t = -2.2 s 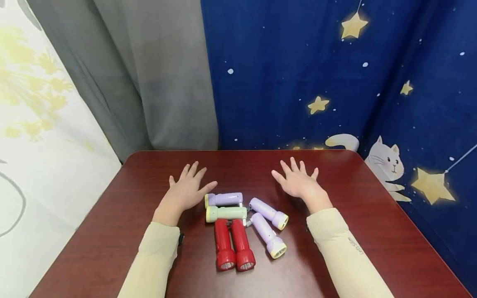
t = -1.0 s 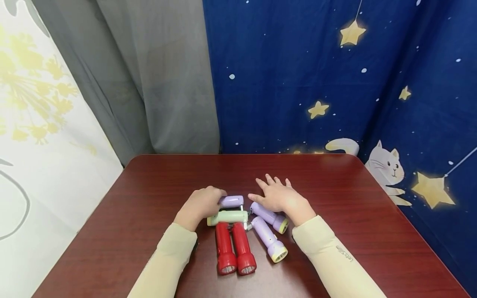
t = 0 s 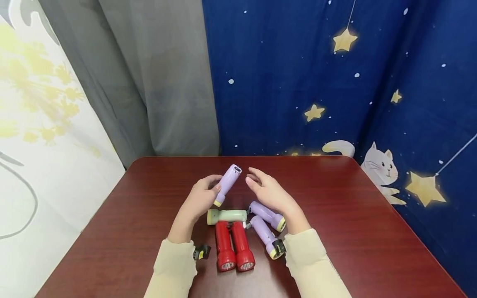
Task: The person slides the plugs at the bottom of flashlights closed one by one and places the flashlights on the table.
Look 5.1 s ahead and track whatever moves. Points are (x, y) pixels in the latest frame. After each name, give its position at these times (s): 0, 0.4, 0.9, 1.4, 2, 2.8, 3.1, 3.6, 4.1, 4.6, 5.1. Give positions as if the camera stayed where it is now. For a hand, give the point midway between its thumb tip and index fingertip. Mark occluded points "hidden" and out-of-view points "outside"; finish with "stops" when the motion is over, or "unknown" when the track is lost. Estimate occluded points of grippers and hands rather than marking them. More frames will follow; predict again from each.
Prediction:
purple flashlight with yellow rim: (227, 185) (233, 187) (239, 191) (237, 191) (236, 193) (237, 197) (238, 199) (238, 201) (238, 206) (237, 206) (234, 203)
left hand: (217, 182) (222, 182) (235, 188) (235, 192) (232, 191) (233, 194) (233, 195) (234, 197) (239, 199) (236, 200) (233, 197)
right hand: (242, 174) (238, 178) (239, 183) (236, 182) (229, 182) (231, 185) (232, 187) (233, 189) (236, 194) (234, 194) (231, 194)

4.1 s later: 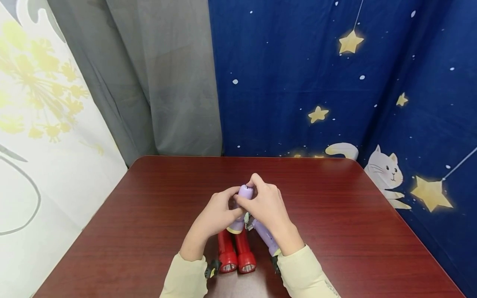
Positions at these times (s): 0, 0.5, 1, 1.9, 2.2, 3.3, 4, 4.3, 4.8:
purple flashlight with yellow rim: (241, 208) (240, 207) (236, 204) (236, 199) (236, 199) (235, 202) (231, 201) (215, 203) (196, 186)
left hand: (241, 201) (238, 201) (235, 198) (233, 190) (234, 190) (233, 194) (228, 192) (214, 192) (195, 178)
right hand: (238, 195) (237, 196) (234, 195) (230, 186) (231, 187) (230, 192) (231, 189) (238, 202) (256, 221)

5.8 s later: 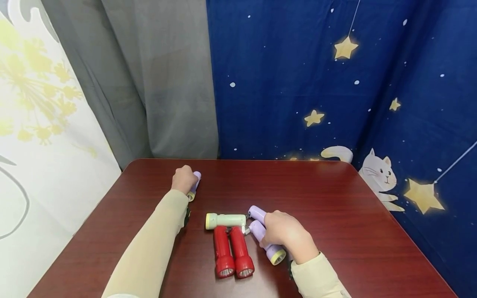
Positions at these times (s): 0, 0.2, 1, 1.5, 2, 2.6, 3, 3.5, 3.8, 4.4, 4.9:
purple flashlight with yellow rim: (267, 243) (267, 243) (274, 210) (264, 185) (253, 185) (245, 190) (247, 194) (243, 198) stops
left hand: (188, 178) (187, 177) (227, 164) (247, 185) (243, 176) (235, 172) (243, 179) (242, 183) stops
right hand: (261, 241) (262, 241) (271, 211) (263, 187) (252, 188) (243, 182) (244, 181) (241, 184) stops

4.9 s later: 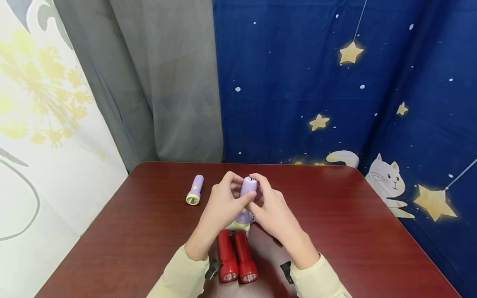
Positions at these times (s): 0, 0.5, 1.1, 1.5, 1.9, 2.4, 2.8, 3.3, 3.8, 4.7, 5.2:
left hand: (246, 190) (250, 193) (250, 195) (251, 197) (250, 199) (249, 200) (249, 200) (249, 199) (249, 192) (250, 199) (248, 197)
right hand: (243, 190) (248, 193) (249, 197) (251, 198) (252, 199) (252, 201) (252, 202) (251, 201) (248, 198) (254, 190) (252, 190)

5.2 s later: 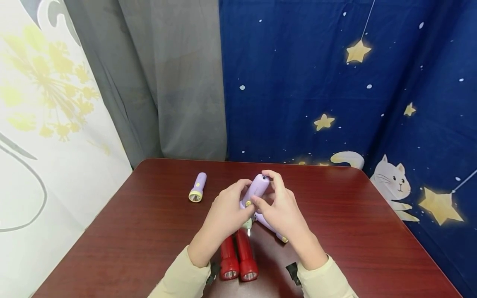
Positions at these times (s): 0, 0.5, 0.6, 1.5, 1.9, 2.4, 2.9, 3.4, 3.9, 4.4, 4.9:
purple flashlight with yellow rim: (253, 195) (251, 193) (251, 193) (229, 183) (221, 190) (220, 194) (220, 192) (220, 190) (219, 186) stops
left hand: (249, 195) (246, 194) (246, 194) (225, 179) (217, 188) (214, 193) (215, 197) (216, 195) (216, 193) (216, 191) (233, 234)
right hand: (253, 187) (252, 185) (251, 185) (252, 189) (250, 191) (250, 192) (250, 195) (251, 198) (252, 206) (264, 226) (254, 225)

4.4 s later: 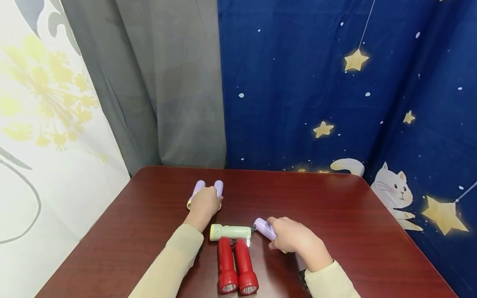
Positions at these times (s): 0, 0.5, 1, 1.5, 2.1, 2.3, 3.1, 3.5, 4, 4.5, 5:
red flashlight: (227, 266) (227, 266) (228, 267) (229, 256) (228, 253) (228, 248) (242, 206) (243, 204) (247, 207) (256, 207) (256, 207)
red flashlight: (245, 267) (245, 267) (245, 267) (248, 267) (256, 256) (259, 255) (248, 257) stops
pale green flashlight: (230, 233) (230, 233) (233, 236) (233, 228) (232, 223) (232, 219) hidden hidden hidden hidden hidden
left hand: (215, 200) (232, 245) (225, 262) (226, 251) (225, 248) (225, 245) (238, 201) (240, 199) (242, 201) (249, 205) (249, 201)
right hand: (265, 236) (254, 236) (250, 255) (245, 261) (244, 260) (247, 258) (247, 206) (245, 204) (244, 203) (251, 201) (254, 194)

